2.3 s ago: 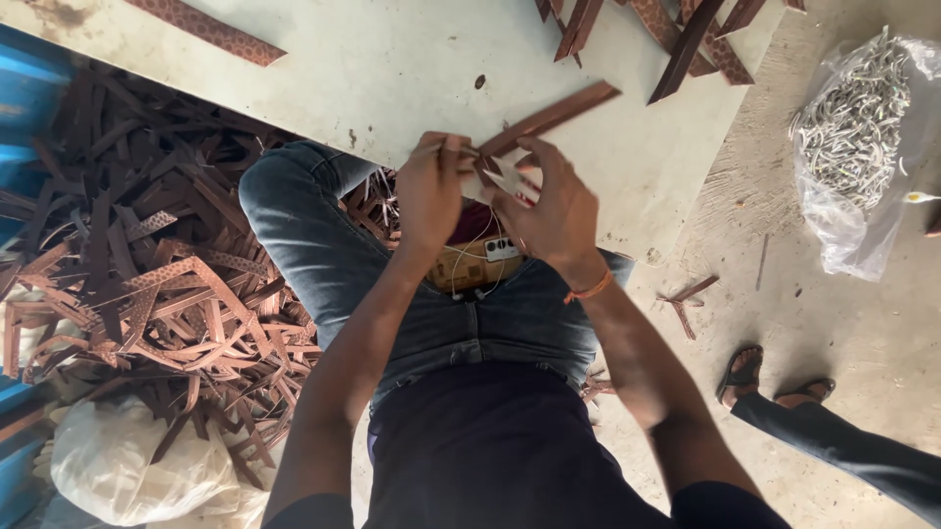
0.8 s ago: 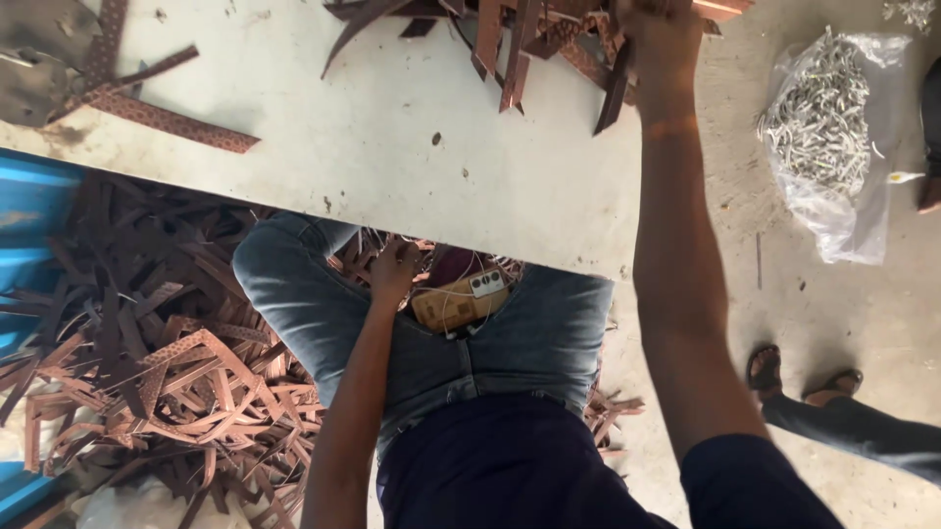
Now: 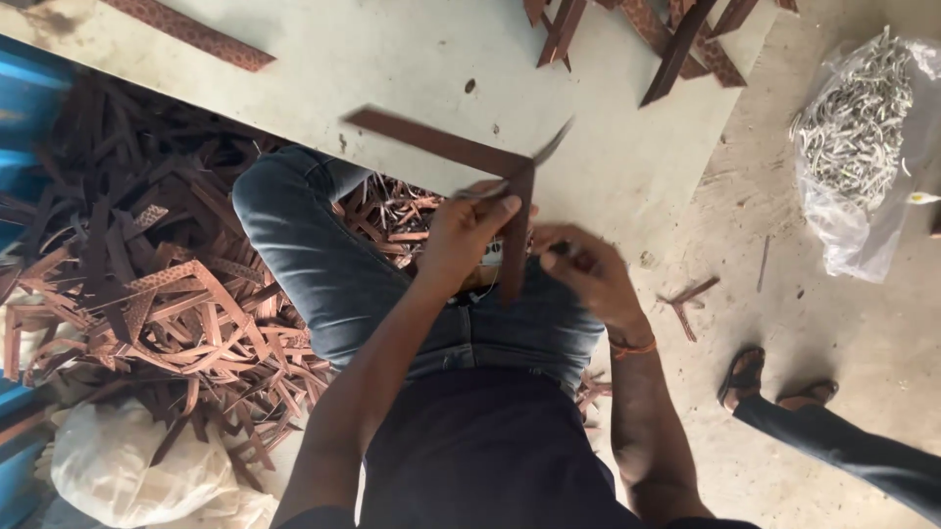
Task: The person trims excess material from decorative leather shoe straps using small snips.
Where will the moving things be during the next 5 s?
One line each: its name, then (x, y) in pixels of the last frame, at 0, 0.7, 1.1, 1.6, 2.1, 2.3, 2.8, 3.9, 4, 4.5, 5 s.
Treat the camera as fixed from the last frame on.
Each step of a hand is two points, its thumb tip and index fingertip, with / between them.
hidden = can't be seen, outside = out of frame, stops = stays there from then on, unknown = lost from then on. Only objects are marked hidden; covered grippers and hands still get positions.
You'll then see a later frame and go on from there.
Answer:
small red-handled snips: (566, 256) (616, 258) (591, 247) (545, 182) (523, 182) (530, 179) (543, 195) (510, 171) (511, 167) (509, 164) (516, 172)
brown V-shaped leather strap: (507, 168) (575, 206) (484, 175) (465, 124) (489, 137) (496, 142) (494, 151) stops
left hand: (514, 200)/(525, 196) (492, 226)/(534, 232) (503, 183)/(523, 169) (469, 153)/(466, 129) (489, 169)/(483, 147) (490, 167)/(489, 151) (495, 154)/(482, 158) (494, 149)/(482, 153) (487, 147)/(483, 152) (490, 153)/(482, 154) (482, 147)/(478, 149)
right hand: (538, 262)/(532, 252) (577, 218)/(583, 213) (547, 223)/(552, 208) (537, 179)/(542, 149) (498, 177)/(503, 175) (499, 179)/(503, 167) (518, 182)/(526, 156) (508, 172)/(514, 163) (513, 170)/(514, 160) (508, 166)/(507, 153) (510, 173)/(515, 158)

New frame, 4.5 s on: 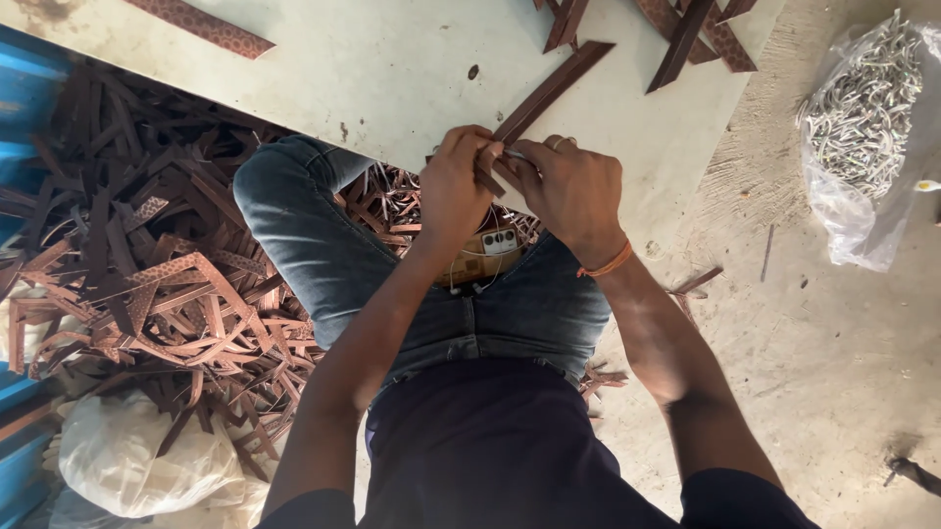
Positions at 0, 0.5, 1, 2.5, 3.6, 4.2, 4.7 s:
brown V-shaped leather strap: (503, 140) (500, 142) (500, 139) (499, 142) (500, 131) (166, 326) (166, 326)
left hand: (498, 143)/(490, 145) (490, 137)/(486, 140) (483, 134)/(479, 138) (474, 144)/(474, 134) (406, 165)/(415, 165) (401, 189)/(416, 189) (438, 204)/(441, 209)
right hand: (517, 157)/(516, 144) (520, 165)/(524, 149) (518, 167)/(522, 148) (511, 163)/(520, 153) (506, 169)/(527, 143) (367, 206)/(359, 173) unknown

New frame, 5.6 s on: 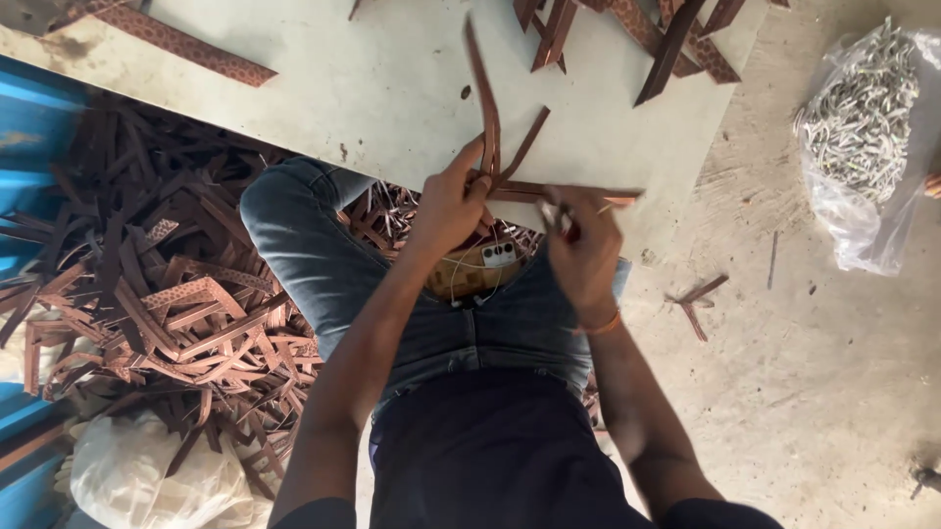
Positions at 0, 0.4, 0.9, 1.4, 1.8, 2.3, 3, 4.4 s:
small red-handled snips: (556, 219) (557, 194) (543, 172) (517, 200) (540, 186) (522, 188) (521, 190) (509, 185)
brown V-shaped leather strap: (496, 176) (499, 171) (487, 169) (489, 154) (494, 167) (493, 168) (489, 167) (486, 166)
left hand: (486, 180)/(487, 137) (487, 173)/(492, 137) (490, 180)/(487, 154) (488, 198)/(491, 167) (485, 180)/(488, 174) (485, 175)/(487, 172) (479, 173)/(480, 172) (467, 172)/(473, 166)
right hand: (543, 209)/(549, 186) (546, 187)/(549, 158) (544, 176)/(541, 153) (506, 196)/(501, 179) (528, 189)/(536, 174) (522, 192)/(522, 176) (516, 187)/(518, 173) (510, 187)/(507, 171)

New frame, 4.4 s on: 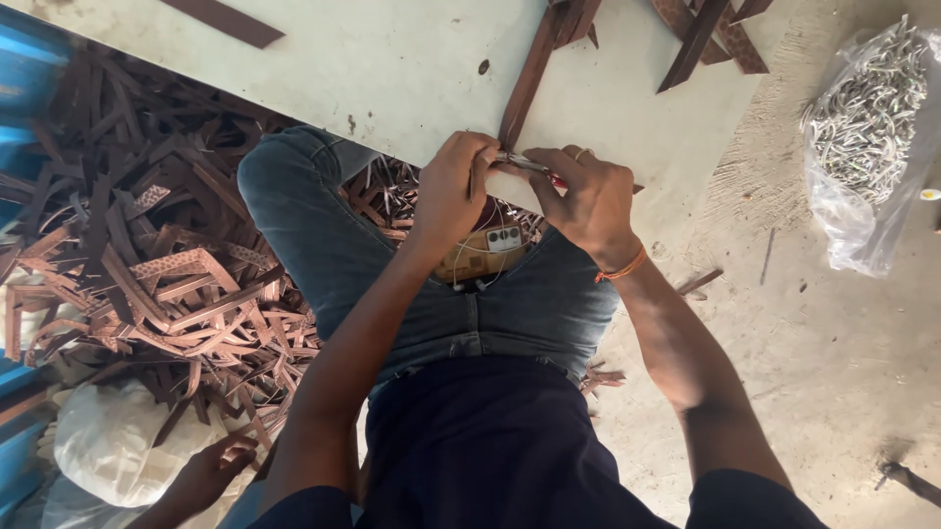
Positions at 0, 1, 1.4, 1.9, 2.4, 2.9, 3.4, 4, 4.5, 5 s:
small red-handled snips: (531, 166) (524, 169) (521, 167) (528, 166) (521, 164) (520, 169) (509, 166) (507, 168) (513, 166) (518, 169)
left hand: (486, 149)/(492, 144) (484, 153)/(492, 148) (484, 150)/(491, 148) (478, 168)/(478, 154) (460, 154)/(465, 153) (464, 162)/(467, 156) (466, 164)/(470, 156) stops
right hand: (531, 168)/(530, 151) (523, 173)/(524, 160) (523, 170)/(528, 164) (523, 172)/(524, 155) (517, 168)/(516, 153) (510, 177)/(518, 161) (508, 176)/(515, 162) (507, 173)/(516, 162) (509, 171)/(516, 158) (501, 173)/(515, 159)

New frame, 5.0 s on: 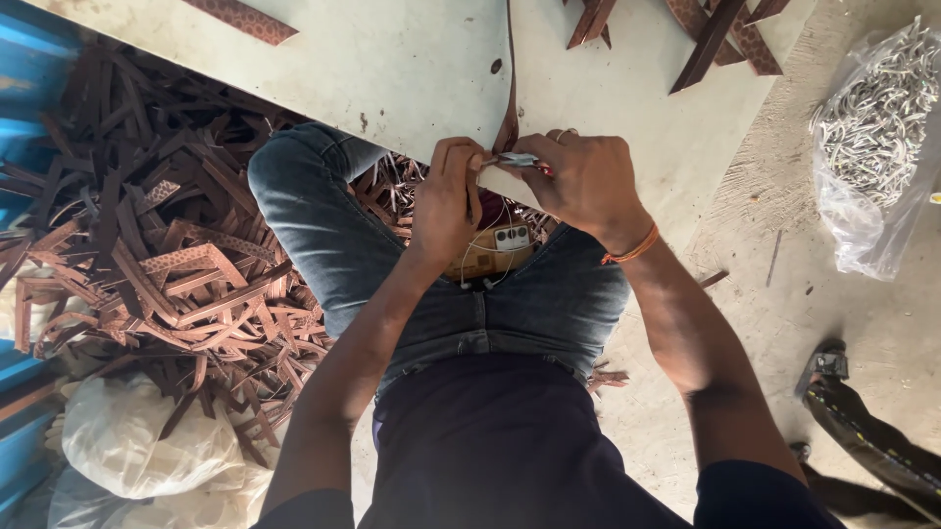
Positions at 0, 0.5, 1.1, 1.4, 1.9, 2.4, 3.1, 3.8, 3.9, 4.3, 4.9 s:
small red-handled snips: (523, 162) (514, 156) (513, 213) (607, 191) hidden hidden (610, 176) (544, 169) (549, 161) (576, 152) (534, 147)
brown V-shaped leather strap: (506, 140) (508, 141) (484, 180) (582, 149) (198, 303) hidden hidden hidden hidden hidden hidden
left hand: (474, 163)/(480, 154) (459, 151)/(469, 148) (431, 186)/(442, 182) (323, 162)/(340, 163) (437, 181)/(439, 179) (441, 185)/(436, 185) (515, 149)/(505, 131) (519, 157)/(513, 128) (517, 160)/(513, 129) (508, 140)/(511, 139) (509, 140)/(509, 141)
right hand: (506, 165)/(520, 152) (517, 160)/(519, 148) (516, 220)/(500, 191) (575, 176)/(565, 160) (516, 136)/(496, 102) unknown

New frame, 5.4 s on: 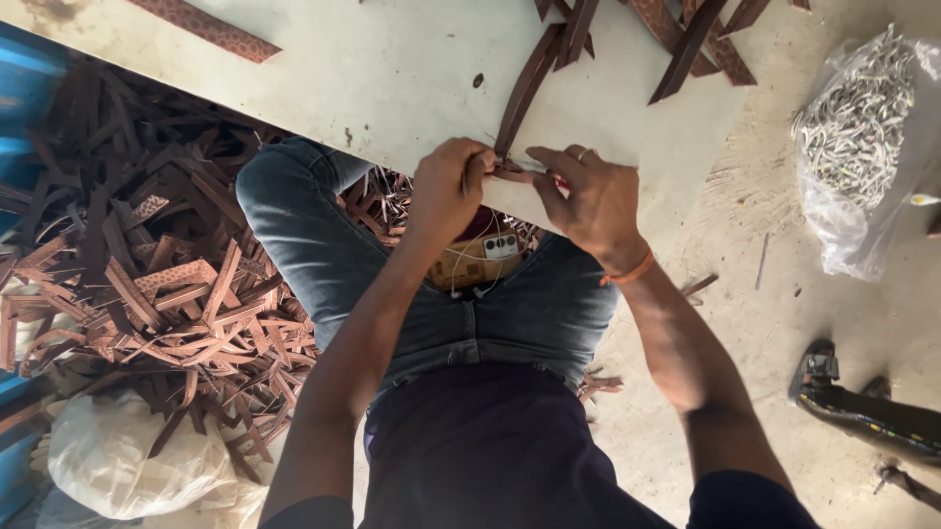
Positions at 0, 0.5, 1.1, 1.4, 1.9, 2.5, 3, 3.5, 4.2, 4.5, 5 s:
small red-handled snips: (544, 175) (516, 159) (515, 164) (540, 167) (515, 168) (510, 166) (510, 167) (513, 166) (509, 169) (510, 167) (500, 161)
left hand: (484, 156)/(489, 156) (496, 175)/(496, 161) (484, 156)/(486, 152) (481, 157)/(487, 157) (481, 166)/(479, 161) (478, 169)/(479, 162) (471, 157)/(471, 162) (470, 160)/(475, 159) (468, 160)/(477, 157) (457, 161)/(471, 162) (465, 162)/(474, 160)
right hand: (532, 167)/(533, 153) (519, 162)/(518, 151) (520, 166)/(517, 157) (527, 165)/(531, 153) (516, 172)/(516, 159) (512, 167)/(514, 156) (509, 171)/(512, 157) (511, 170)/(517, 159) (505, 174)/(508, 158) (512, 173)/(514, 161) (504, 167)/(505, 155)

